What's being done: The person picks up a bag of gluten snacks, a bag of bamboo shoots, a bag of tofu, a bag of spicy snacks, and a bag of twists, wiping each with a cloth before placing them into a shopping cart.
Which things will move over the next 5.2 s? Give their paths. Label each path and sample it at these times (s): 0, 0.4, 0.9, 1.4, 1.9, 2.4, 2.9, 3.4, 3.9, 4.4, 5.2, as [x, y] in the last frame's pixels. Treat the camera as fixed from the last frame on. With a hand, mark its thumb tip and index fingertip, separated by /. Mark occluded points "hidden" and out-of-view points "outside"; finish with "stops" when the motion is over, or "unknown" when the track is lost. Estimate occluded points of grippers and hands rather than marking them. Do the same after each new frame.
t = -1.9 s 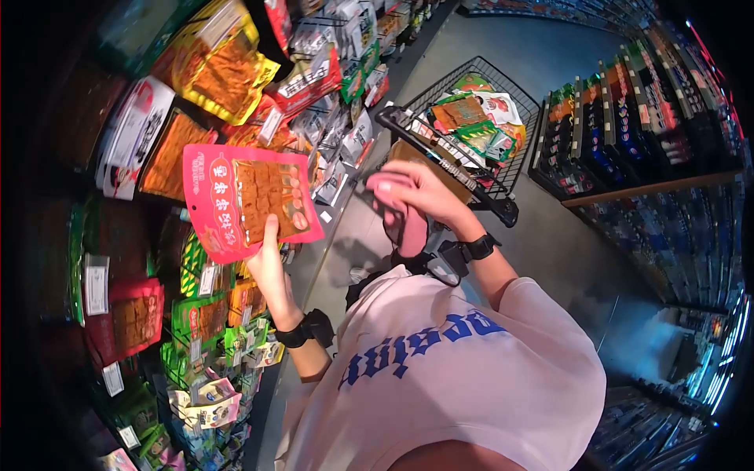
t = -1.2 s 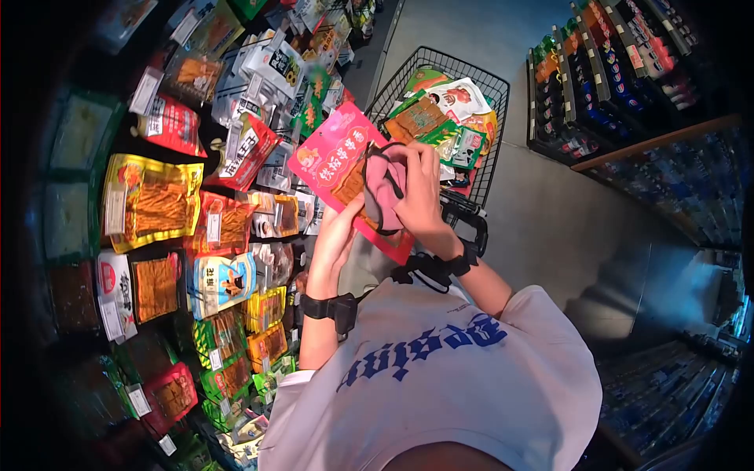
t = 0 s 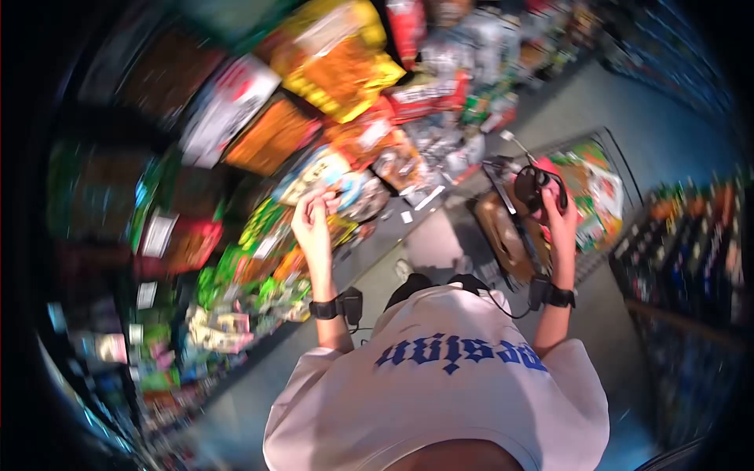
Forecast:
pink and gray cloth: [538, 190] [371, 204] [403, 215] [422, 217] [433, 216] stops
green-edged tofu bag: [188, 194] [188, 194] [201, 177] [197, 191] [199, 197] [196, 210] [197, 215] [196, 210] [193, 207] [196, 214] [187, 213]
left hand: [319, 197]/[323, 190] [224, 194]/[230, 186] [227, 176]/[226, 170] [229, 191]/[232, 178] [231, 194]/[234, 183] [233, 195]/[226, 190] [236, 194]/[229, 188] [239, 193]/[231, 187] [239, 192]/[229, 183] [241, 190]/[228, 185] [234, 187]/[232, 188]
right hand: [547, 190]/[542, 186] [381, 200]/[379, 192] [412, 208]/[412, 198] [433, 212]/[433, 203] [445, 212]/[442, 204] stops

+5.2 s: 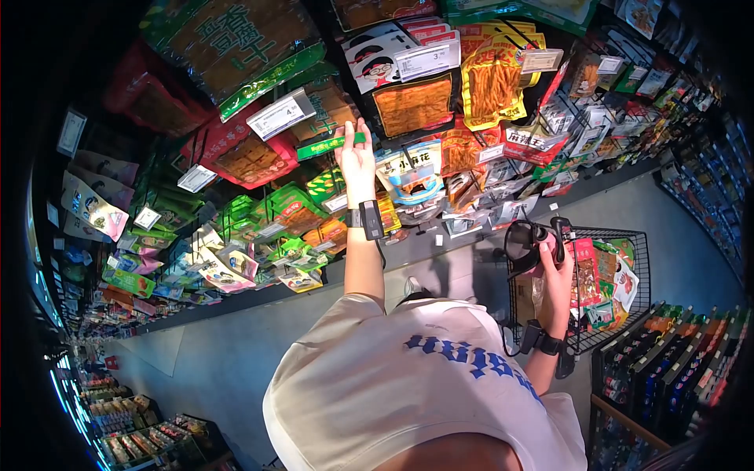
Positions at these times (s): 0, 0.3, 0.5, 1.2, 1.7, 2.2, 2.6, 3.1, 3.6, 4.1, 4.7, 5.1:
left hand: [348, 128]/[344, 128] [346, 125]/[343, 123] [344, 127]/[342, 124] [348, 123]/[349, 119] [349, 127]/[348, 118] [347, 127]/[351, 120] [346, 126]/[351, 123] [349, 130]/[345, 126] [327, 74]/[312, 66] [329, 68]/[319, 80] [328, 60]/[316, 68] [320, 64]/[311, 59]

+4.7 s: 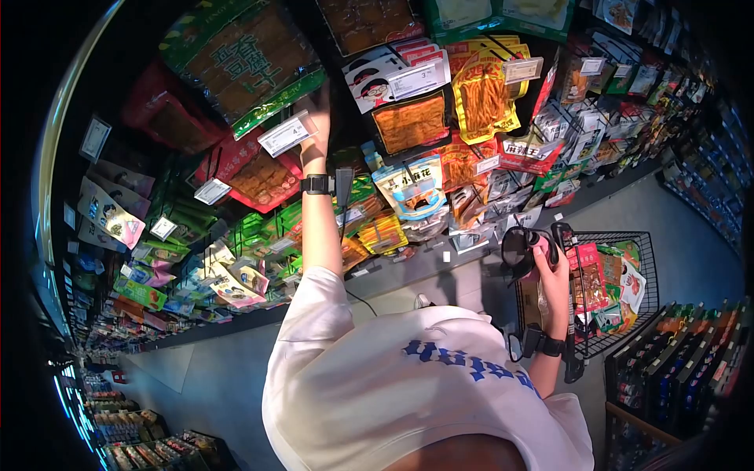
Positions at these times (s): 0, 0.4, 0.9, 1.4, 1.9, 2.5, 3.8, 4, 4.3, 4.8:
left hand: [330, 83]/[319, 91] [323, 87]/[314, 83] [320, 82]/[315, 85] [321, 81]/[316, 84] [328, 81]/[321, 85] [328, 83]/[315, 84] [326, 85]/[324, 92] [327, 85]/[327, 95] [330, 85]/[325, 92] [358, 119]/[356, 120]

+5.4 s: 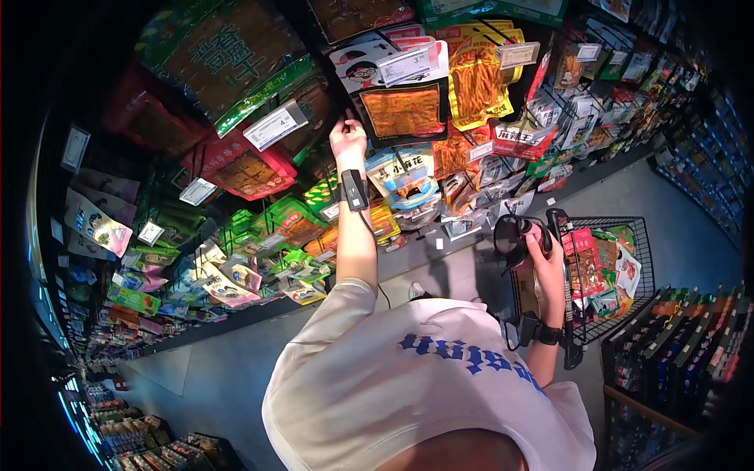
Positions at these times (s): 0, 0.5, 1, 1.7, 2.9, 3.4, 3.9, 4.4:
pink and gray cloth: [518, 239] [518, 238] [503, 234] [477, 245] [528, 294] [500, 288] [473, 280] [475, 280]
green-edged tofu bag: [309, 121] [308, 121] [316, 119] [312, 130] [314, 122] [310, 129] [300, 137] [299, 143]
left hand: [338, 117]/[339, 113] [335, 120]/[334, 115] [343, 125]/[343, 129] [344, 125]/[344, 124] [339, 131]/[347, 129] [334, 137]/[340, 131] [336, 137]/[343, 137] [392, 197]/[393, 195]
right hand: [530, 237]/[526, 230] [529, 236]/[527, 229] [513, 231]/[512, 225] [488, 242]/[486, 237] [540, 295]/[538, 284] [511, 285]/[508, 281] [484, 280]/[483, 273] [485, 279]/[484, 273]

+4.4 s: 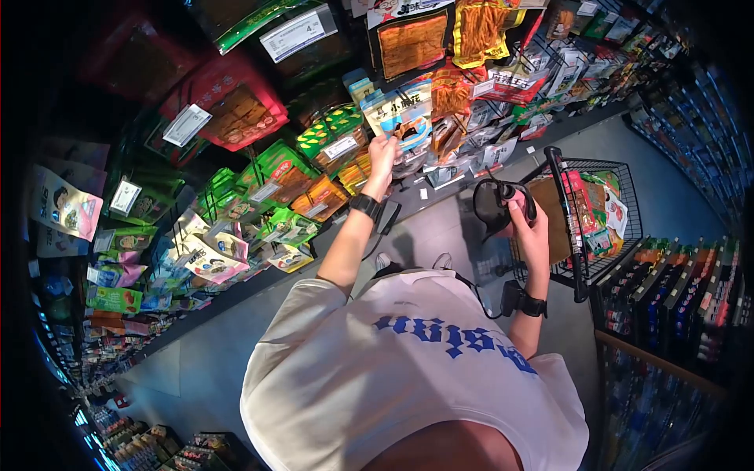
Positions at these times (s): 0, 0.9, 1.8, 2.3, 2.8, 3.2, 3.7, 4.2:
pink and gray cloth: [501, 206] [507, 210] [491, 186] [500, 198] [481, 213] [481, 194] [486, 174] [478, 150]
white and blue bag of twists: [401, 119] [407, 131] [433, 186] [443, 189] [454, 188] [462, 184] [466, 198] [473, 204]
left hand: [393, 136]/[392, 134] [399, 128]/[401, 137] [417, 181]/[422, 171] [437, 181]/[444, 171] [448, 184]/[456, 173] [459, 178]/[468, 167] [464, 189]/[468, 170] [469, 195]/[472, 177]
right hand: [512, 203]/[508, 198] [517, 206]/[515, 201] [484, 180]/[476, 180] [518, 178]/[514, 170] [502, 197]/[504, 177] [465, 214]/[499, 171] [488, 191]/[491, 165] [482, 182]/[482, 154]

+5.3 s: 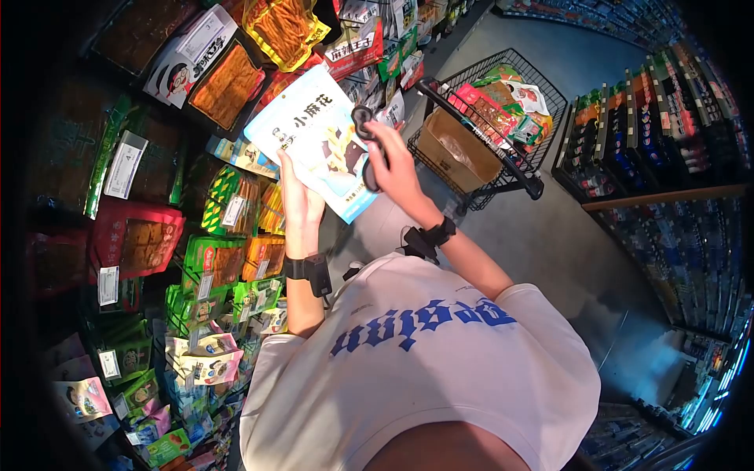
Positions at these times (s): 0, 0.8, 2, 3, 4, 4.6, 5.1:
pink and gray cloth: [366, 144] [401, 152] [394, 147] [384, 142] [382, 148] [360, 152] [341, 172]
white and blue bag of twists: [316, 142] [336, 142] [338, 146] [330, 139] [336, 155] [351, 170] [358, 181]
left hand: [280, 150]/[305, 133] [327, 173]/[330, 157] [308, 157]/[334, 148] [304, 152]/[333, 140] [308, 152]/[341, 142] [330, 159]/[346, 147] [336, 173]/[344, 158]
right hand: [368, 150]/[367, 129] [396, 139]/[390, 149] [390, 137]/[389, 135] [384, 141]/[387, 125] [382, 146]/[381, 117] [359, 145]/[348, 120] [332, 162]/[316, 149]

